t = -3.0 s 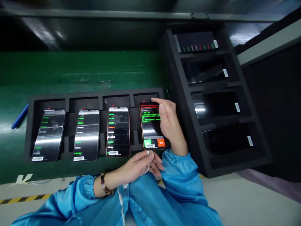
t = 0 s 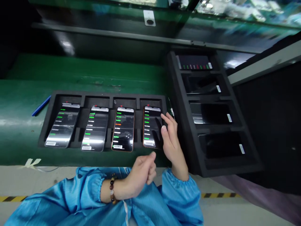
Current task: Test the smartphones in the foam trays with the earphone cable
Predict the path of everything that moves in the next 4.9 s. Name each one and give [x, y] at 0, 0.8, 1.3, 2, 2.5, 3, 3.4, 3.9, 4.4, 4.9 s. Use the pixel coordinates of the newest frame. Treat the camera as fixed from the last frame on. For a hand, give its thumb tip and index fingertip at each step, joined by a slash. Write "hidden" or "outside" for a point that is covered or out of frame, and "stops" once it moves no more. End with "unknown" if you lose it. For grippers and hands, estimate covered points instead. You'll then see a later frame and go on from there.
white earphone cable: [125, 206] [56, 170] [71, 170] [88, 167] [87, 165] [89, 175] [95, 180] [91, 177] [80, 167] [80, 167]
left hand: [156, 149]/[148, 169] [9, 90]/[16, 91] [17, 97]/[22, 117] [30, 136]/[46, 134] [44, 134]/[56, 136] [50, 151]/[52, 163] [55, 151]/[52, 165] [53, 145]/[64, 160] outside outside
right hand: [163, 128]/[161, 115] [168, 130]/[164, 120] [163, 144]/[155, 134] [110, 148]/[104, 135] [101, 148]/[93, 133] [66, 115]/[74, 107] [63, 106]/[70, 103] [63, 102]/[69, 103] [61, 103]/[68, 102] outside/[30, 86]

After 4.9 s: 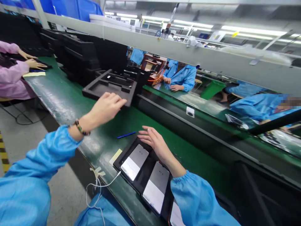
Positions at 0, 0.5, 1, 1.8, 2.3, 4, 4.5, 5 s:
black foam tray with three phones: [112, 85] [110, 120] [78, 159] [101, 118] [101, 120] [137, 128] stops
black foam tray with four phones: [268, 198] hidden hidden hidden hidden outside outside outside
left hand: [120, 107]/[126, 103] [70, 121]/[78, 125] [64, 146]/[68, 150] [75, 125]/[76, 131] [84, 131]/[80, 129] unknown
right hand: [148, 127]/[142, 128] [127, 132]/[127, 128] [90, 171]/[98, 159] [134, 113]/[136, 114] [134, 117]/[135, 114] unknown

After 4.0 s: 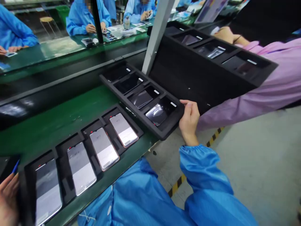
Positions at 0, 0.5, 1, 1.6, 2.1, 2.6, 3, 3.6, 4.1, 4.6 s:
black foam tray with four phones: [140, 96] [143, 98] [145, 99] [144, 100] [135, 104] [139, 104] [140, 103] [139, 104] [138, 105] [141, 103]
black foam tray with extra-stickered phones: hidden [185, 91] [185, 91] [170, 104] [165, 107] [167, 111] [160, 116] [161, 116] [160, 116] [168, 115]
right hand: [192, 103]/[180, 103] [185, 108]/[178, 108] [180, 123]/[174, 120] [185, 107]/[183, 103] [177, 106]/[172, 115] [173, 117]/[167, 120] [182, 111]/[177, 107] [178, 112]/[174, 108] [176, 114]/[171, 111] [177, 116]/[166, 116]

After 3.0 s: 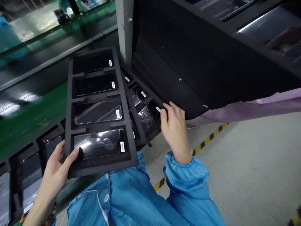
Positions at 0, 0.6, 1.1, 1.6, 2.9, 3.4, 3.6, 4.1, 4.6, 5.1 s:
black foam tray with four phones: [98, 108] [98, 109] [98, 109] [100, 109] hidden [37, 113] [19, 119] [52, 106] [9, 117] [49, 108]
black foam tray with extra-stickered phones: [133, 119] [133, 120] [133, 119] [135, 123] hidden [51, 124] [32, 130] [64, 118] [25, 128] hidden
right hand: [163, 111]/[160, 105] [160, 112]/[157, 105] [157, 115]/[153, 109] [152, 121]/[144, 117] outside [56, 94]/[75, 89] [63, 83]/[76, 84] [68, 81]/[77, 79] outside outside

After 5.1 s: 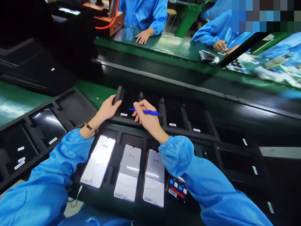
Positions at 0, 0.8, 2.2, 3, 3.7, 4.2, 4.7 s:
blue pen: [145, 112] [147, 113] [146, 113] [178, 118] [175, 120] [176, 119] [187, 118]
right hand: [133, 103]/[136, 111] [130, 108]/[140, 114] [132, 110]/[141, 116] [159, 109]/[169, 118] [156, 114]/[167, 122] [159, 115]/[168, 122] [168, 108]/[175, 118]

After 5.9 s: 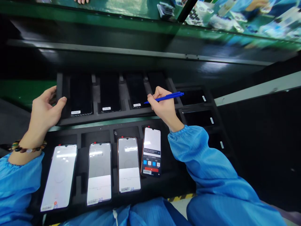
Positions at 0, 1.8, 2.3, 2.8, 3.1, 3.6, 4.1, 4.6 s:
black foam tray with four phones: [120, 94] [118, 95] [119, 96] [118, 95] [119, 95] [114, 97] [156, 116] [203, 137]
blue pen: [166, 97] [194, 98] [192, 98] [192, 97] [193, 97] [208, 150] [242, 187] outside
left hand: [70, 98]/[61, 85] [65, 99]/[58, 87] [65, 98]/[59, 87] [65, 98]/[58, 87] [65, 98]/[59, 87] [61, 99]/[55, 102] unknown
right hand: [144, 94]/[157, 101] [171, 94]/[182, 101] [171, 95]/[181, 101] [172, 96]/[182, 101] [172, 93]/[183, 101] [190, 131]/[187, 134] [242, 171]/[222, 155] [271, 194]/[283, 202]

